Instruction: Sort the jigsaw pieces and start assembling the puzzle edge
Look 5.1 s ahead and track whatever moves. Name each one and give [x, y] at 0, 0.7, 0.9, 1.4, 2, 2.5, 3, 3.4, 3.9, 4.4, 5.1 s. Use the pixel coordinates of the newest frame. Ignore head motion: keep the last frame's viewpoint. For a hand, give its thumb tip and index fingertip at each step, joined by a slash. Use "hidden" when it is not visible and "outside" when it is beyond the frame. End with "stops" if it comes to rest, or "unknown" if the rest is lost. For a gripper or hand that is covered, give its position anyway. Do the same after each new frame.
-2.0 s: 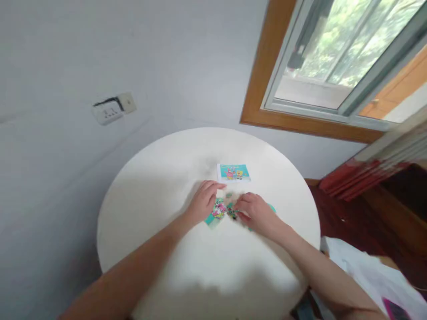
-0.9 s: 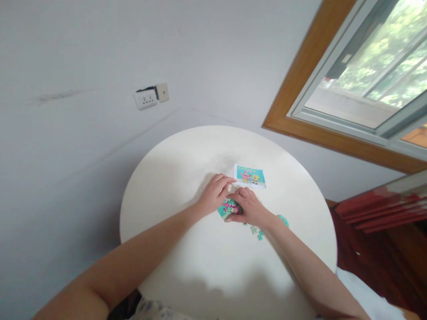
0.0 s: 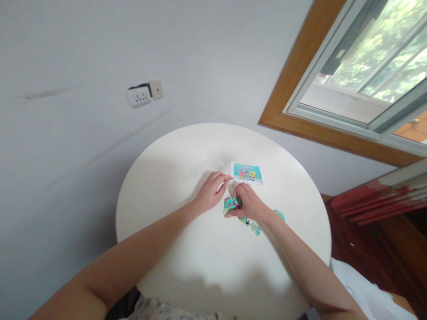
pile of jigsaw pieces: [234, 205] [240, 207] [241, 207] [245, 208] [247, 209] [246, 212] [245, 213] [243, 214] [243, 213] stops
left hand: [227, 183]/[233, 181] [228, 183]/[234, 181] [228, 184]/[234, 181] [237, 205]/[238, 196] [236, 211]/[239, 199] [234, 208]/[235, 207] [232, 204]/[239, 202] [229, 203]/[235, 203] [223, 207]/[233, 201] [222, 206]/[230, 202] [227, 207]/[233, 203]
right hand: [227, 217]/[233, 198] [234, 200]/[233, 198] [237, 196]/[233, 196] [240, 193]/[236, 190] [244, 188]/[240, 192] [244, 204]/[242, 202] [248, 205]/[245, 204] [239, 208]/[237, 200] [239, 205]/[235, 198] [233, 211]/[232, 206] [240, 210]/[235, 204]

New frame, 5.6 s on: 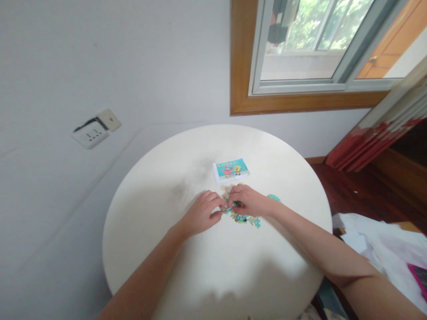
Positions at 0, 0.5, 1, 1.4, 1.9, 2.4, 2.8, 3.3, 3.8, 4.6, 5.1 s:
left hand: [220, 212]/[223, 211] [223, 210]/[219, 213] [241, 228]/[241, 219] [231, 215]/[234, 215] [223, 213]/[229, 209] [236, 225]/[235, 216] [218, 203]/[220, 198] [212, 206]/[216, 197] [225, 208]/[228, 196] [225, 201]/[229, 201] [225, 203]/[228, 200]
right hand: [233, 210]/[229, 209] [238, 202]/[235, 203] [247, 219]/[241, 211] [251, 209]/[244, 211] [240, 222]/[234, 213] [243, 216]/[239, 220] [254, 198]/[244, 183] [244, 199]/[240, 198] [235, 201]/[231, 199] [247, 187]/[244, 190] [269, 193]/[266, 190]

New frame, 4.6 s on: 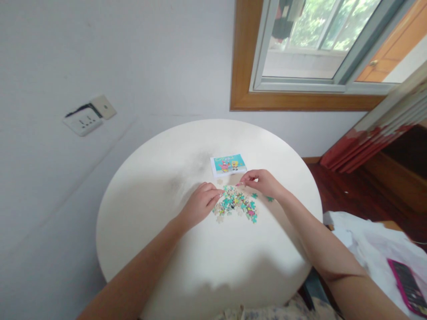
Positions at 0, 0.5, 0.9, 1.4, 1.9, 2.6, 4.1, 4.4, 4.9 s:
small teal section of joined jigsaw pieces: [270, 198] [270, 198] [258, 195] [228, 202] hidden hidden hidden hidden hidden
left hand: [221, 195]/[224, 195] [220, 197]/[224, 194] [223, 201]/[228, 197] [230, 205]/[226, 206] [221, 197]/[222, 199] [225, 200]/[223, 203] [229, 203]/[230, 204] [218, 194]/[221, 193] [218, 195]/[221, 196]
right hand: [243, 182]/[240, 185] [264, 189]/[262, 186] [260, 200]/[258, 195] [233, 206]/[230, 202] [233, 198]/[231, 196] [231, 195]/[231, 194] [232, 197]/[237, 197] [247, 178]/[246, 181] [246, 190]/[239, 187]

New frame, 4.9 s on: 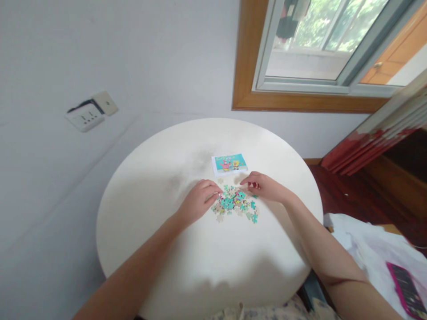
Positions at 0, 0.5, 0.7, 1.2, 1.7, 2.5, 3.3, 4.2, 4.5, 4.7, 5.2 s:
pile of jigsaw pieces: [234, 202] [234, 202] [234, 202] [234, 202] [234, 202] [234, 202] [233, 203] [175, 211] [162, 198] [155, 198] [163, 197]
left hand: [219, 194]/[222, 195] [204, 210]/[210, 202] [208, 208]/[215, 201] [212, 194]/[217, 189] [216, 193]/[219, 193] [215, 188]/[222, 180] [213, 206]/[223, 198] [167, 207]/[168, 193] [157, 204]/[154, 189] [146, 203]/[146, 190] [217, 228]/[217, 203]
right hand: [247, 190]/[240, 187] [250, 197]/[244, 195] [251, 197]/[246, 196] [248, 194]/[239, 192] [236, 197]/[234, 195] [243, 186]/[233, 184] [242, 214]/[244, 188] [168, 210]/[178, 189] [159, 202]/[165, 187] [148, 201]/[158, 186] [230, 184]/[226, 175]

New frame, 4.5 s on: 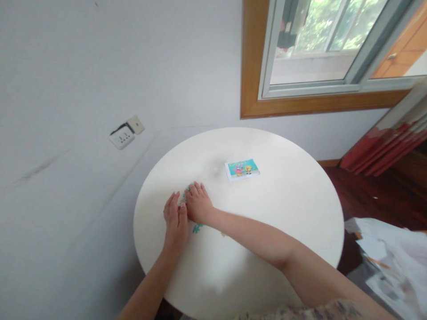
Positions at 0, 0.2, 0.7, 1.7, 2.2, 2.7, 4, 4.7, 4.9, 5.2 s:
left hand: [182, 206]/[179, 193] [173, 205]/[172, 194] [235, 228]/[234, 204] [205, 199]/[207, 185] [225, 200]/[225, 186] [236, 207]/[233, 194] [237, 207]/[233, 194] [190, 193]/[188, 180] [194, 193]/[193, 181] [196, 194]/[196, 183]
right hand: [182, 205]/[186, 192] [173, 204]/[181, 191] [244, 186]/[240, 178] [263, 190]/[260, 183] [261, 201]/[258, 188] [256, 210]/[257, 192] unknown

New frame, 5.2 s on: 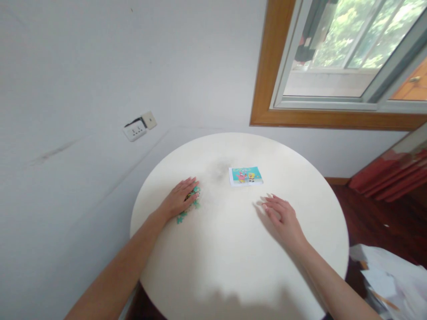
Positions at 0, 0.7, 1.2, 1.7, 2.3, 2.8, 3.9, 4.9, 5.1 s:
pile of jigsaw pieces: [191, 198] [218, 208] [247, 213] [241, 211] stops
left hand: [197, 195]/[198, 184] [222, 206]/[224, 194] [253, 211]/[255, 200] [218, 196]/[215, 185] [224, 213]/[224, 197] [213, 246]/[201, 223] [226, 197]/[223, 198] [233, 199]/[237, 194] [239, 208]/[249, 201]
right hand: [266, 207]/[262, 206] [270, 207]/[265, 206] [270, 207]/[265, 206] [271, 206]/[266, 205] [272, 205]/[267, 204] [271, 206]/[267, 205] [246, 235]/[244, 215] [252, 232]/[242, 219] [252, 243]/[243, 224]

